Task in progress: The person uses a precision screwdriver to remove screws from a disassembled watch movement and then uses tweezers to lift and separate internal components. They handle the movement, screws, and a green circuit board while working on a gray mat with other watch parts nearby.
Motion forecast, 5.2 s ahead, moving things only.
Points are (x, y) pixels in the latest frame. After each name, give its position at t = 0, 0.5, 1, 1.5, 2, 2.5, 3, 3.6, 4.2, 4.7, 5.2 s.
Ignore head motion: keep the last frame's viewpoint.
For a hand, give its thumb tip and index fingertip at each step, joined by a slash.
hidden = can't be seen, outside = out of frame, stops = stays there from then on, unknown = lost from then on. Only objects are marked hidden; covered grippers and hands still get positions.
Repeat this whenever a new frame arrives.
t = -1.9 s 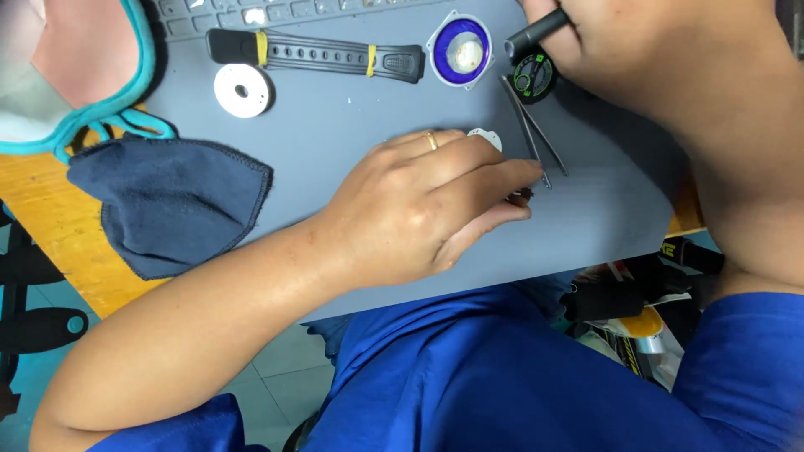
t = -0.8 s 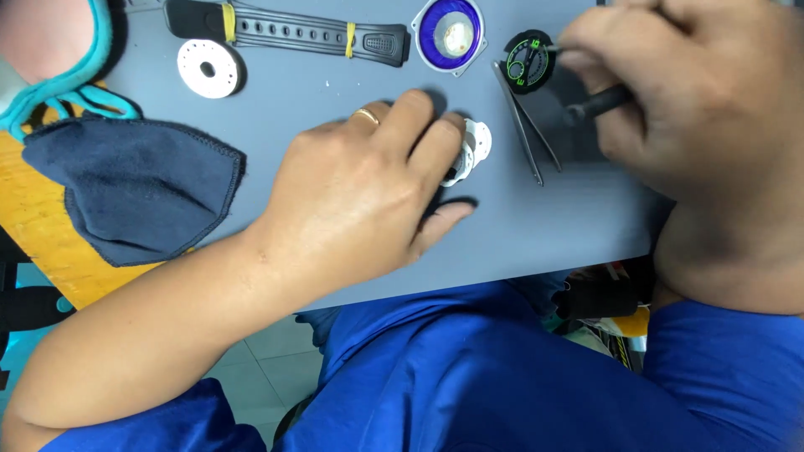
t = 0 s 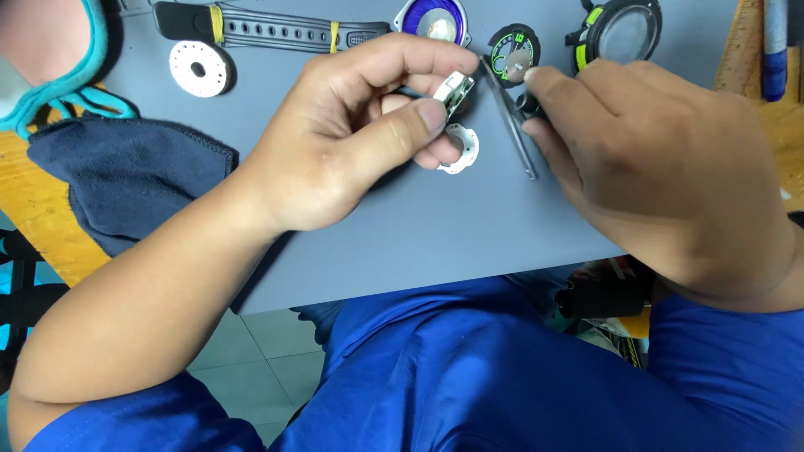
black precision screwdriver: (530, 107) hidden hidden hidden hidden hidden (579, 119) stops
white plastic movement housing: (450, 94) (403, 90) (402, 86) (401, 88) (398, 83) (412, 70) (459, 96) (469, 123) (452, 135) (418, 111) (414, 101)
green circuit board: (460, 97) (394, 110) (385, 106) (387, 109) (390, 107) (402, 94) (477, 119) (489, 151) (572, 109) (519, 85) (489, 92)
white battery holder plate: (459, 148) (446, 150) (449, 151) (457, 158) (478, 89) (475, 98) hidden hidden (472, 105) stops
left hand: (438, 112)/(473, 69) (385, 63)/(446, 60) (387, 60)/(443, 54) (391, 64)/(442, 57) (397, 64)/(445, 55) (392, 83)/(446, 32) (440, 128)/(481, 30) (462, 152)/(498, 80) (433, 149)/(484, 89) (397, 112)/(455, 85) (389, 102)/(451, 64)
right hand: (544, 109)/(554, 85) (454, 184)/(470, 122) (440, 159)/(455, 136) (447, 169)/(474, 139) (467, 88)/(505, 102) (479, 91)/(503, 84) (470, 109)/(488, 67) (466, 151)/(488, 85) (530, 140)/(568, 10) (500, 96)/(528, 26) (490, 104)/(486, 41)

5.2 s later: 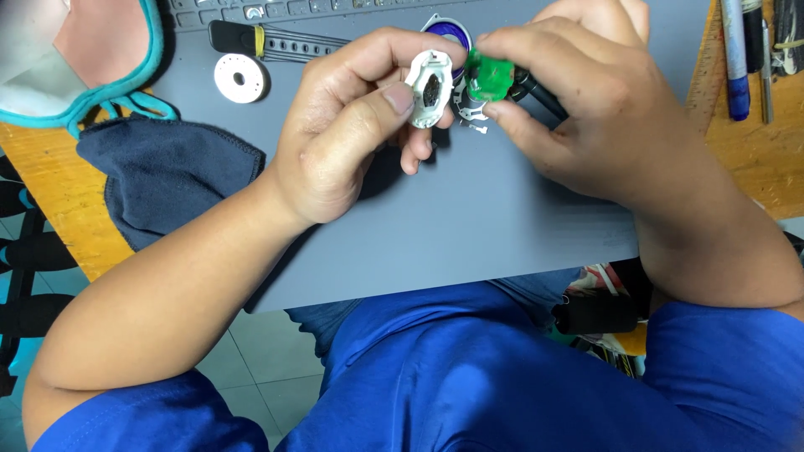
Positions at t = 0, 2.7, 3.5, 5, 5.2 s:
white plastic movement housing: (430, 88) (405, 173) (411, 127) (471, 94) (467, 109)
green circuit board: (491, 77) hidden (474, 81) stops
left hand: (411, 85)/(459, 60) (384, 175)/(433, 159) (387, 132)/(446, 95) (442, 129)/(467, 91) (446, 115)/(464, 91)

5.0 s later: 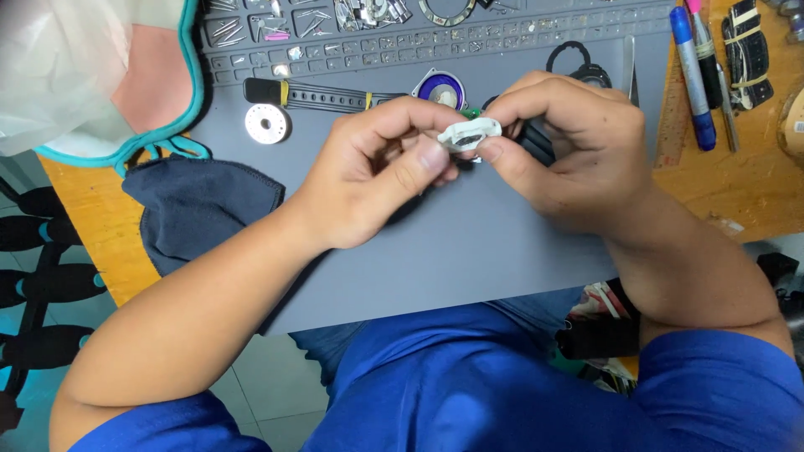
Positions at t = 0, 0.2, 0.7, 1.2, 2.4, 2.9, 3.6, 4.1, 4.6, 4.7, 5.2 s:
white plastic movement housing: (469, 134) (466, 145) (461, 142) (512, 83) (458, 145) (452, 160) (402, 170) (397, 165) (398, 154) (390, 139) (449, 152)
dark round LCD panel: hidden hidden (465, 142) (513, 78) (462, 152) (457, 169) (407, 174) (400, 169) (403, 159) (393, 143) (456, 158)
left hand: (447, 161)/(465, 132) (450, 150)/(463, 133) (443, 145)/(458, 117) (462, 166)/(476, 116) (457, 160)/(452, 153) (443, 182)/(452, 183) (399, 183)/(396, 182) (395, 182)/(393, 181) (394, 167)/(396, 163) (391, 160)/(392, 154) (451, 163)/(456, 157)
right hand: (478, 135)/(485, 125) (481, 141)/(485, 128) (487, 128)/(478, 149) (531, 75)/(543, 69) (479, 149)/(478, 144) (475, 157)/(470, 160) unknown

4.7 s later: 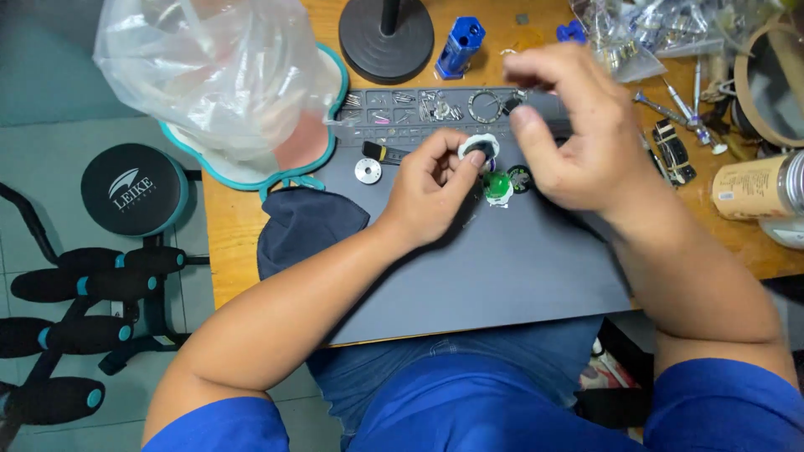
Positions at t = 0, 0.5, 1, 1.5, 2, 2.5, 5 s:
white plastic movement housing: (479, 149) (509, 161) (505, 153) (503, 149) (516, 193) (513, 183) (497, 166)
dark round LCD panel: (480, 152) (510, 167) (510, 163) (559, 123) (566, 124) (543, 163) (543, 165)
left hand: (478, 161)/(478, 159) (511, 167)/(512, 167) (505, 166)/(509, 161) (501, 158)/(505, 161) (519, 192)/(519, 190) (510, 181)/(516, 176) (486, 166)/(491, 149)
right hand: (520, 110)/(507, 66) (527, 158)/(516, 148) (538, 149)/(519, 144) (563, 125)/(561, 116) (579, 122)/(579, 113) (559, 156)/(553, 160) unknown

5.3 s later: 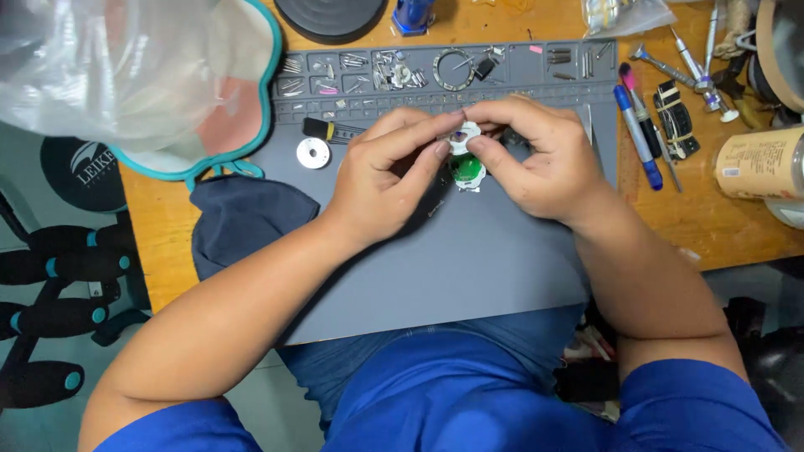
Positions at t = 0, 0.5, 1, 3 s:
white plastic movement housing: (462, 137) (530, 83) (458, 125) (453, 127)
left hand: (441, 146)/(458, 116) (457, 136)/(467, 107) (453, 127)/(445, 138) (433, 119)/(449, 130)
right hand: (473, 141)/(469, 112) (537, 84)/(544, 74) (508, 123)/(504, 106) unknown

